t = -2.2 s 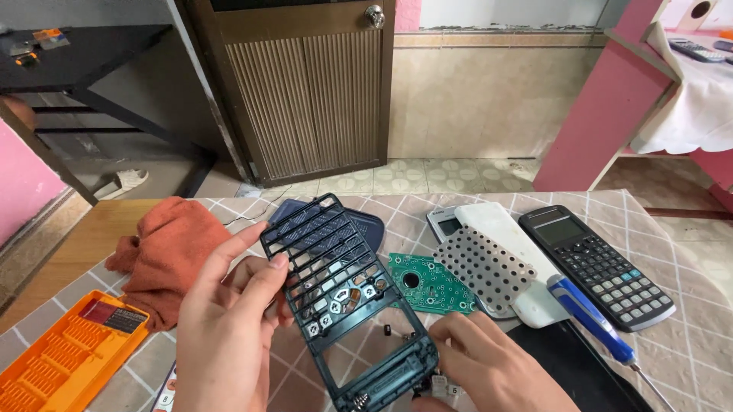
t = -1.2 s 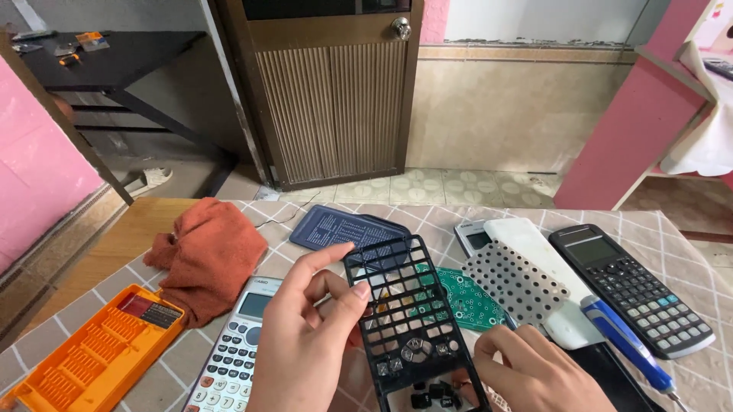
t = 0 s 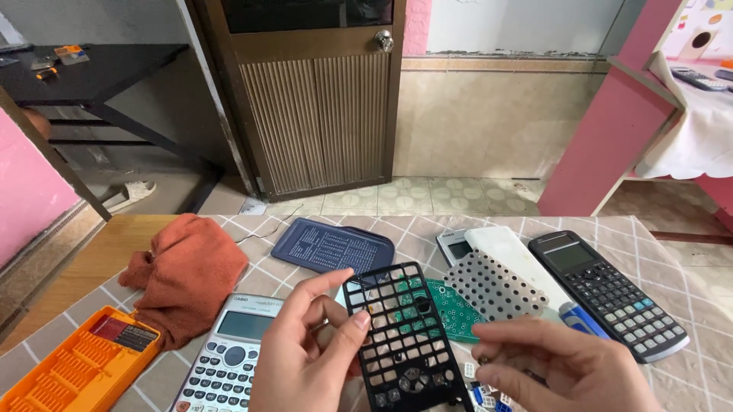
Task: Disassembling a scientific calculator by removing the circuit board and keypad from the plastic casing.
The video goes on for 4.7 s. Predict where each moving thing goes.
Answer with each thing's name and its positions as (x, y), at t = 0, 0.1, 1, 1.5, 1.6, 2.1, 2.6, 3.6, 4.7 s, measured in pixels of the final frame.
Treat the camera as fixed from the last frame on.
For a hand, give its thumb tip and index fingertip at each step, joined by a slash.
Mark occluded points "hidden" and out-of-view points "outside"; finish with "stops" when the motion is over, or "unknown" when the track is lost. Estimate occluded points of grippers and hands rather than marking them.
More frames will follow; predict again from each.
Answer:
black calculator front casing: (409, 360) (410, 364) (417, 369) (418, 366) (419, 364) (415, 358) (416, 363) (420, 365) (428, 369)
small silver calculator key: (482, 362) (479, 372) (475, 372) (478, 366) (476, 367) (474, 372) (476, 370) (473, 384) (457, 384)
left hand: (364, 314)/(355, 274) (370, 318)/(359, 277) (379, 323)/(368, 281) (378, 324)/(367, 281) (380, 325)/(367, 279) (378, 323)/(366, 281) (379, 323)/(364, 281) (380, 326)/(369, 282) (389, 330)/(378, 286)
right hand: (482, 374)/(474, 331) (474, 386)/(464, 340) (480, 379)/(476, 367) (476, 377)/(466, 351) (476, 380)/(467, 348) (481, 393)/(471, 363) (488, 381)/(473, 358) (489, 392)/(470, 379) (467, 399)/(460, 391)

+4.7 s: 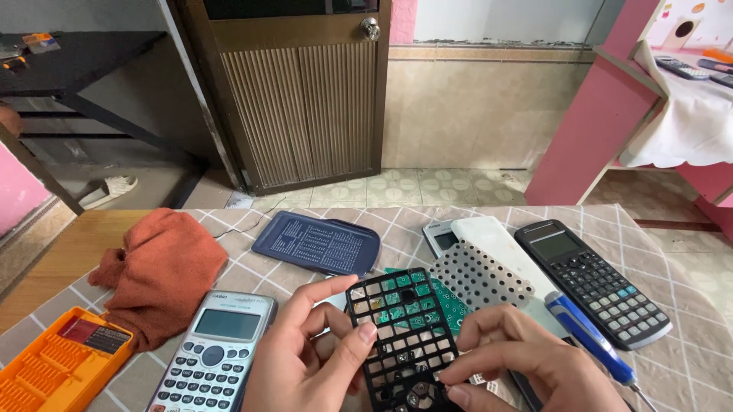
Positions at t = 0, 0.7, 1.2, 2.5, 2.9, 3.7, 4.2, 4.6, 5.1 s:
black calculator front casing: (410, 364) (423, 369) (433, 374) (496, 312) (474, 323) (452, 347) stops
small silver calculator key: hidden hidden hidden hidden hidden (389, 344) (389, 347) (395, 359) (400, 361)
left hand: (370, 325)/(358, 280) (388, 337)/(378, 288) (388, 340)/(381, 287) (381, 366)/(412, 329) (385, 364)/(394, 307) (376, 342)/(373, 293) (386, 352)/(371, 298) (399, 370)/(381, 297) (404, 372)/(387, 299)
right hand: (450, 393)/(443, 385) (450, 411)/(476, 385) outside/(453, 320) (537, 292)/(528, 278) (514, 307)/(506, 300) (488, 331)/(486, 316) (486, 333)/(480, 318) stops

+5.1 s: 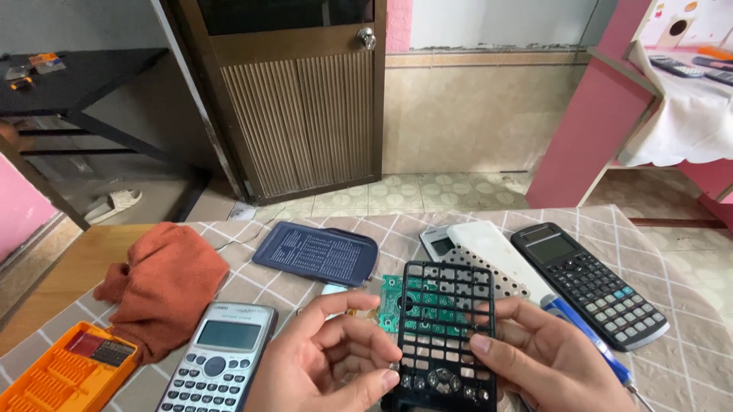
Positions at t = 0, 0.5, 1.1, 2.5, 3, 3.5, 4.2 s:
black calculator front casing: (444, 353) (439, 349) (436, 332) (428, 337) (429, 336) (481, 291) (501, 283)
left hand: (398, 377)/(381, 305) (398, 368)/(382, 320) (403, 378)/(405, 327) (398, 382)/(393, 321) (398, 379)/(401, 330) (387, 361)/(393, 373) outside
right hand: (479, 342)/(471, 323) (472, 345)/(472, 325) (447, 345)/(471, 273) (454, 347)/(470, 311) (460, 343)/(471, 320) (510, 321)/(519, 323) (525, 307)/(523, 309)

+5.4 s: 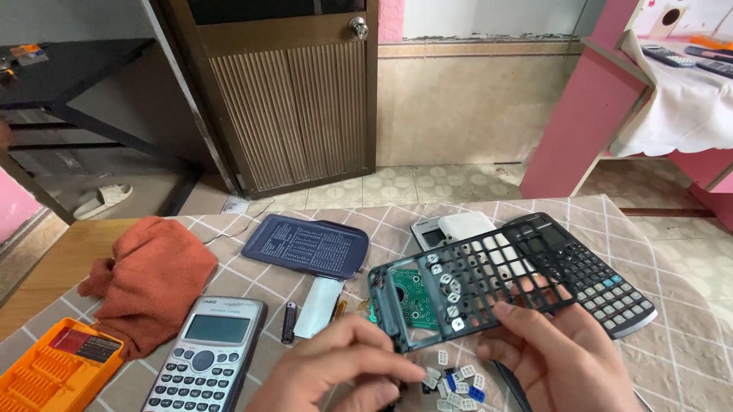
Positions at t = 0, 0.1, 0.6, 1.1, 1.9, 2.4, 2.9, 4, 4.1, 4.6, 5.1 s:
black calculator front casing: (470, 288) (459, 297) (438, 322) (420, 348) (419, 350) (425, 349) (437, 330) (462, 324) (449, 334) (429, 351) (433, 348)
left hand: (398, 385)/(418, 376) (382, 372)/(399, 356) (372, 357)/(394, 341) (391, 368)/(413, 363) (371, 378)/(416, 351) (385, 363)/(406, 346) (350, 337)/(378, 336) (365, 383)/(378, 375) (369, 383)/(389, 348) (368, 358)/(348, 283) (361, 354)/(333, 273)
right hand: (500, 304)/(497, 289) (489, 308)/(490, 294) (466, 326)/(475, 307) (450, 346)/(436, 313) (447, 349)/(431, 316) (454, 346)/(440, 323) (483, 321)/(485, 296) (510, 295)/(512, 284) (493, 304)/(487, 295) (470, 319)/(471, 306) (474, 316)/(479, 305)

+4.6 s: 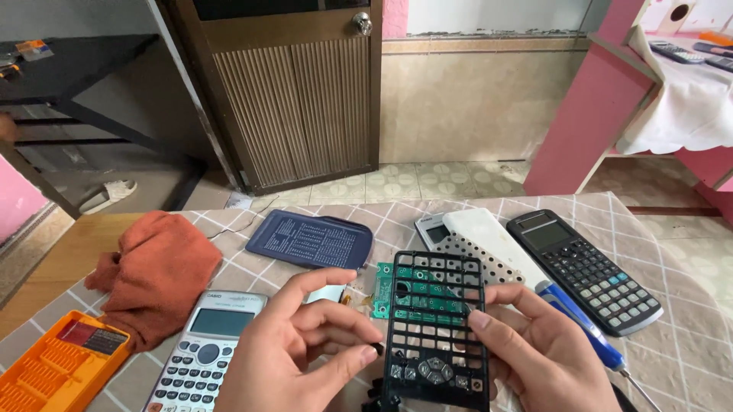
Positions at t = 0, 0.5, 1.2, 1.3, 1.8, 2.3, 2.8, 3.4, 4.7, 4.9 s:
black calculator front casing: (435, 346) (439, 343) (437, 347) (437, 345) (472, 315) (470, 321) (480, 307) (486, 311) stops
left hand: (375, 351)/(355, 277) (368, 347)/(340, 266) (357, 342)/(358, 274) (352, 346)/(365, 277) (386, 363)/(374, 305) (396, 372)/(387, 337) (394, 392)/(388, 365) (412, 404)/(404, 363) (422, 399)/(408, 395) (418, 388)/(399, 380)
right hand: (477, 314)/(477, 302) (480, 312)/(486, 301) (479, 314)/(485, 287) (477, 316)/(487, 277) (520, 287)/(510, 276) (517, 291)/(510, 281) (529, 273)/(523, 267) (537, 277)/(531, 272) (535, 281)/(533, 279) (536, 282)/(532, 281)

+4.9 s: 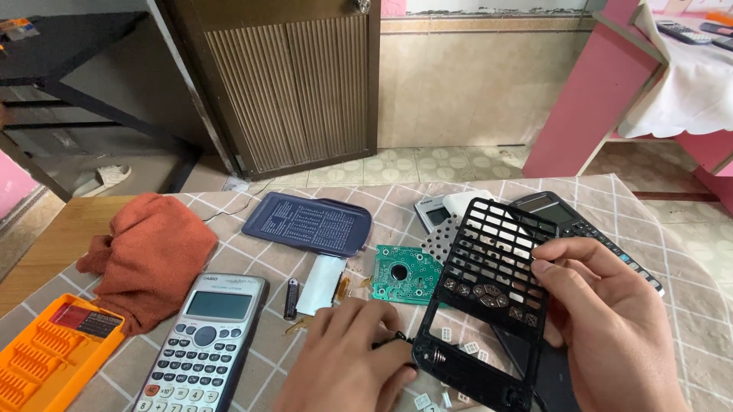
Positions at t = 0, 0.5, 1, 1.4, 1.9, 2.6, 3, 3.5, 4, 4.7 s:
black calculator front casing: (487, 295) (488, 307) (480, 308) (479, 305) (478, 307) (476, 309) (478, 306) (478, 308) (481, 303) (467, 312)
left hand: (418, 368)/(399, 360) (399, 358)/(403, 359) (402, 375)/(411, 352) (368, 331)/(380, 334) (354, 357)/(385, 354) (371, 369)/(393, 357) (373, 362)/(400, 352) (364, 362)/(390, 321) (345, 340)/(361, 283) (342, 352)/(378, 302)
right hand: (539, 261)/(536, 260) (536, 271)/(535, 268) (523, 269)/(522, 269) (523, 267)/(522, 267) (524, 266)/(520, 268) (521, 269)/(517, 269) (519, 267)/(519, 267) (519, 270)/(517, 269) (523, 268)/(520, 267) (507, 279)/(500, 278)

